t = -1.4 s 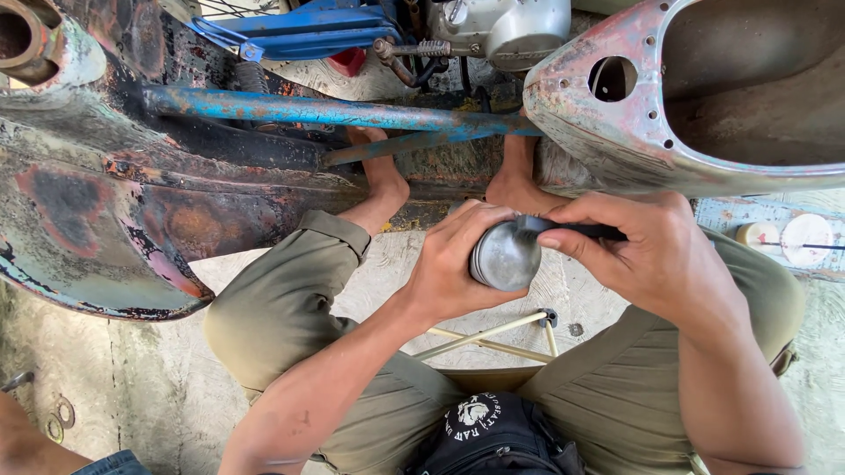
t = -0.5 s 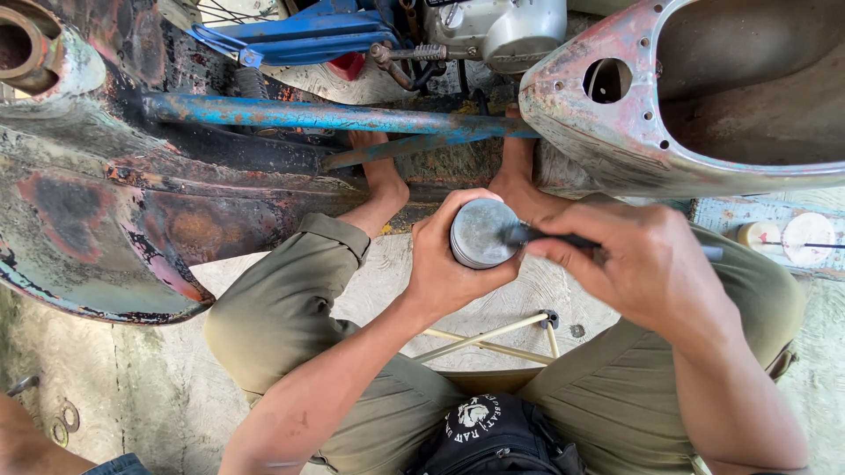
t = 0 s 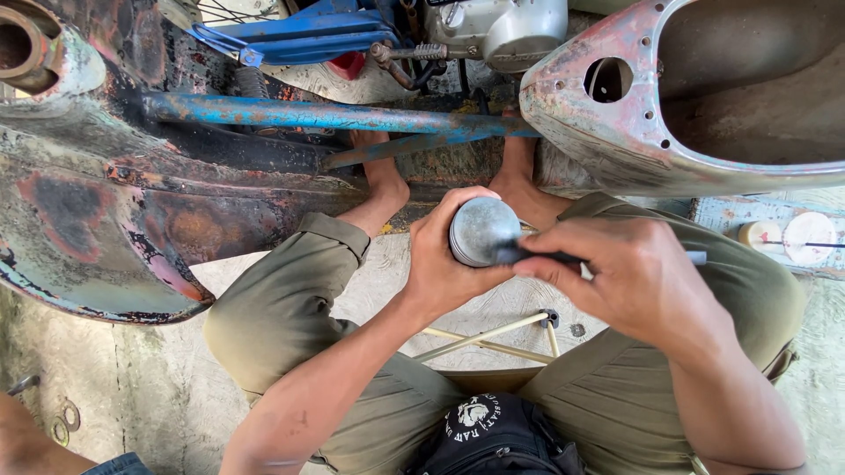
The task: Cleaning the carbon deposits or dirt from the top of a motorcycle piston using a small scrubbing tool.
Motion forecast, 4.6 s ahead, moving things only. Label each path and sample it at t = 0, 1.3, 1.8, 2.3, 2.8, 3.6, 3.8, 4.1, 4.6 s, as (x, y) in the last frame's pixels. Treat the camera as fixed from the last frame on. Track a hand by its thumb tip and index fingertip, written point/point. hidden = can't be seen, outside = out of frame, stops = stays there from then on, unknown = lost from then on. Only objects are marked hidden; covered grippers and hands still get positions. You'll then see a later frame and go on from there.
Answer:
small black wire brush: (581, 256) (573, 255) (572, 255) (582, 234) (576, 245) (576, 249) (583, 235) (572, 253) (576, 243)
left hand: (524, 261)/(494, 200) (513, 252)/(487, 196) (520, 257)/(490, 198) (513, 248)/(490, 196) (516, 252)/(492, 198) (515, 252)/(491, 199) (511, 249)/(492, 197) (519, 252)/(490, 196) (518, 249)/(492, 196)
right hand: (524, 270)/(529, 243) (518, 263)/(528, 241) (519, 265)/(522, 239) (524, 248)/(536, 226) (521, 252)/(532, 228) (521, 254)/(531, 231) (524, 247)/(536, 224) (515, 261)/(522, 236) (523, 247)/(532, 229)

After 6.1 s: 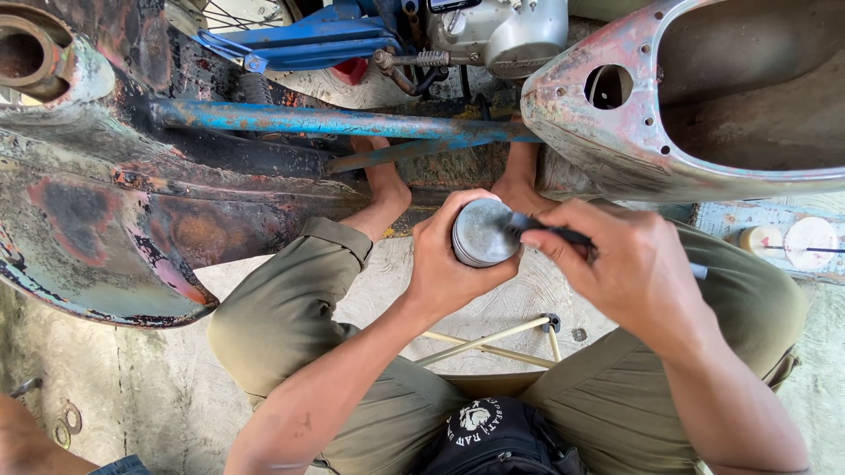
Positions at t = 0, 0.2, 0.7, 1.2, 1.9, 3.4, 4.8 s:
small black wire brush: (584, 241) (571, 259) (585, 238) (572, 260) (567, 265) (560, 266) (577, 249)
right hand: (528, 242)/(544, 229) (518, 262)/(526, 242) (532, 241)/(547, 228) (518, 260)/(531, 239) (513, 266)/(523, 243) (509, 269)/(519, 245) (522, 254)/(529, 236)

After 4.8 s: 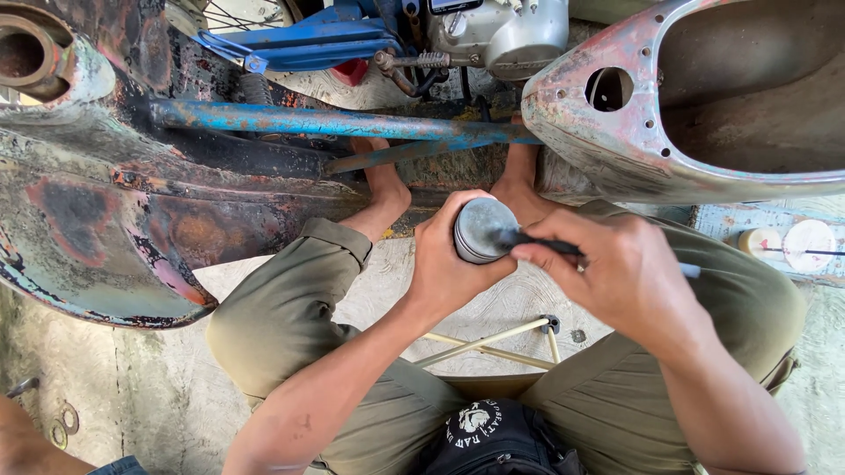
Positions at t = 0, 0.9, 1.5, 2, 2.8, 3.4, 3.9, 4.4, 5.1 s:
silver metal piston: (485, 231) (481, 227) (491, 243) (487, 233) (496, 242) (479, 227) (485, 232) (493, 238) (500, 248)
small black wire brush: (576, 251) (569, 259) (562, 266) (571, 263) (569, 261) (572, 257) (569, 261) (569, 265) (579, 238)
left hand: (516, 252)/(492, 204) (520, 251)/(486, 200) (528, 268)/(497, 215) (524, 260)/(491, 206) (524, 262)/(498, 213) (511, 247)/(483, 198) (514, 252)/(484, 202) (521, 260)/(495, 211) (521, 270)/(500, 214)
right hand: (521, 256)/(528, 238) (518, 271)/(522, 238) (510, 278)/(515, 255) (518, 276)/(529, 255) (514, 273)/(524, 254) (517, 270)/(530, 254) (512, 272)/(523, 252) (513, 278)/(522, 256) (523, 244)/(540, 231)

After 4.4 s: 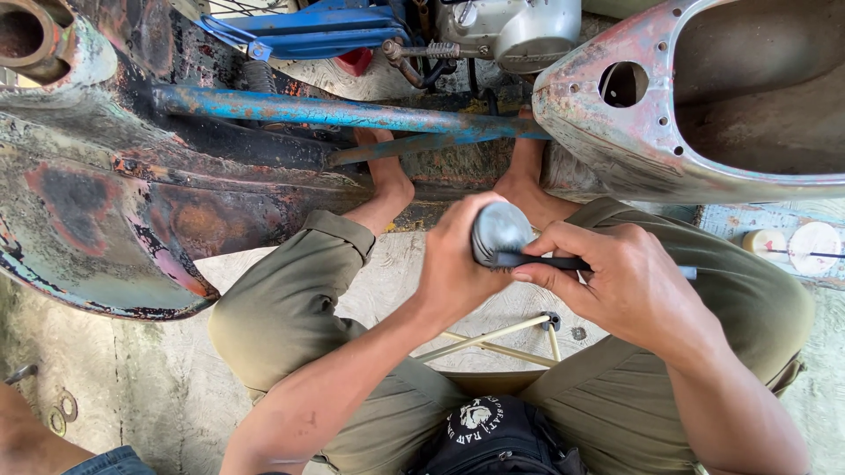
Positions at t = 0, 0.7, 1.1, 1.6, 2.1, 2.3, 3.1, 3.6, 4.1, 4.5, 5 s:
silver metal piston: (500, 235) (507, 245) (510, 248) (513, 252) stops
small black wire brush: (578, 264) (590, 237) (591, 236) (585, 267) (584, 259) (589, 254) (586, 259) (592, 248) (594, 240) (594, 240) (588, 261)
left hand: (528, 258)/(503, 207) (528, 267)/(508, 211) (528, 271)/(515, 215) (533, 273)/(517, 220) stops
right hand: (521, 276)/(530, 253) (532, 241)/(549, 228) (536, 243)/(548, 229) (526, 272)/(538, 257) (530, 268)/(542, 250) (531, 261)/(546, 243) (530, 264)/(541, 247) (536, 259)/(548, 243) (539, 248)/(551, 231) (539, 248)/(554, 234) (531, 268)/(539, 251)

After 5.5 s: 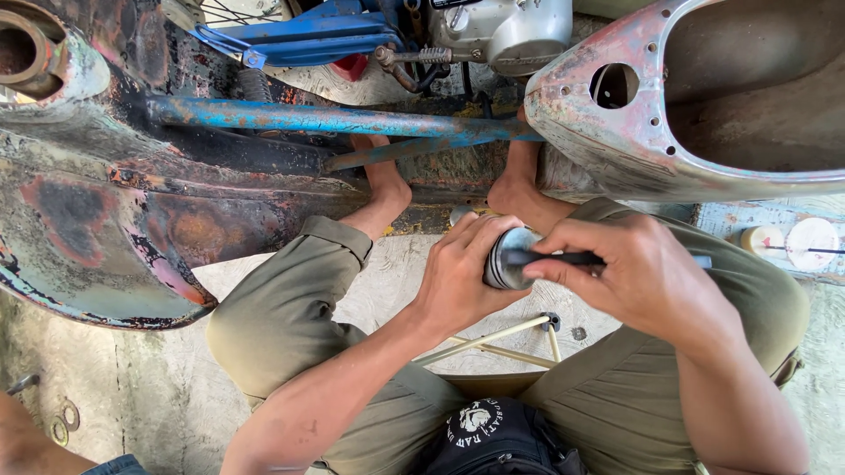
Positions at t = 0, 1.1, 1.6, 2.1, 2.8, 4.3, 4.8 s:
right hand: (534, 270)/(540, 254) (531, 271)/(540, 254) (531, 257)/(544, 236) (525, 279)/(533, 261) (528, 285)/(533, 264) (536, 287)/(539, 265) (536, 271)/(541, 249)

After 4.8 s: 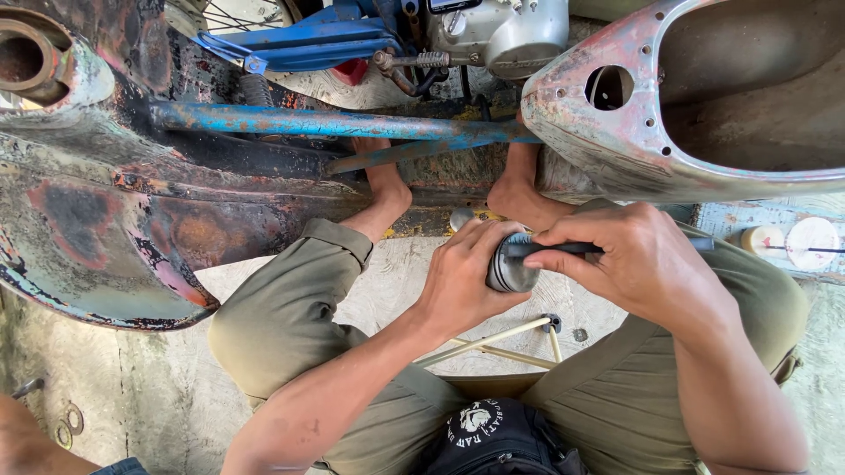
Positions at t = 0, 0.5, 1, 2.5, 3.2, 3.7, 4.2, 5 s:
small black wire brush: (591, 248) (592, 261) (589, 252) (592, 263) (592, 271) stops
right hand: (532, 271)/(538, 249) (537, 285)/(541, 266) (529, 277)/(531, 256) (535, 290)/(538, 267) (534, 300)/(544, 280) (531, 295)/(539, 273) (527, 292)/(533, 270) (531, 300)/(539, 280)

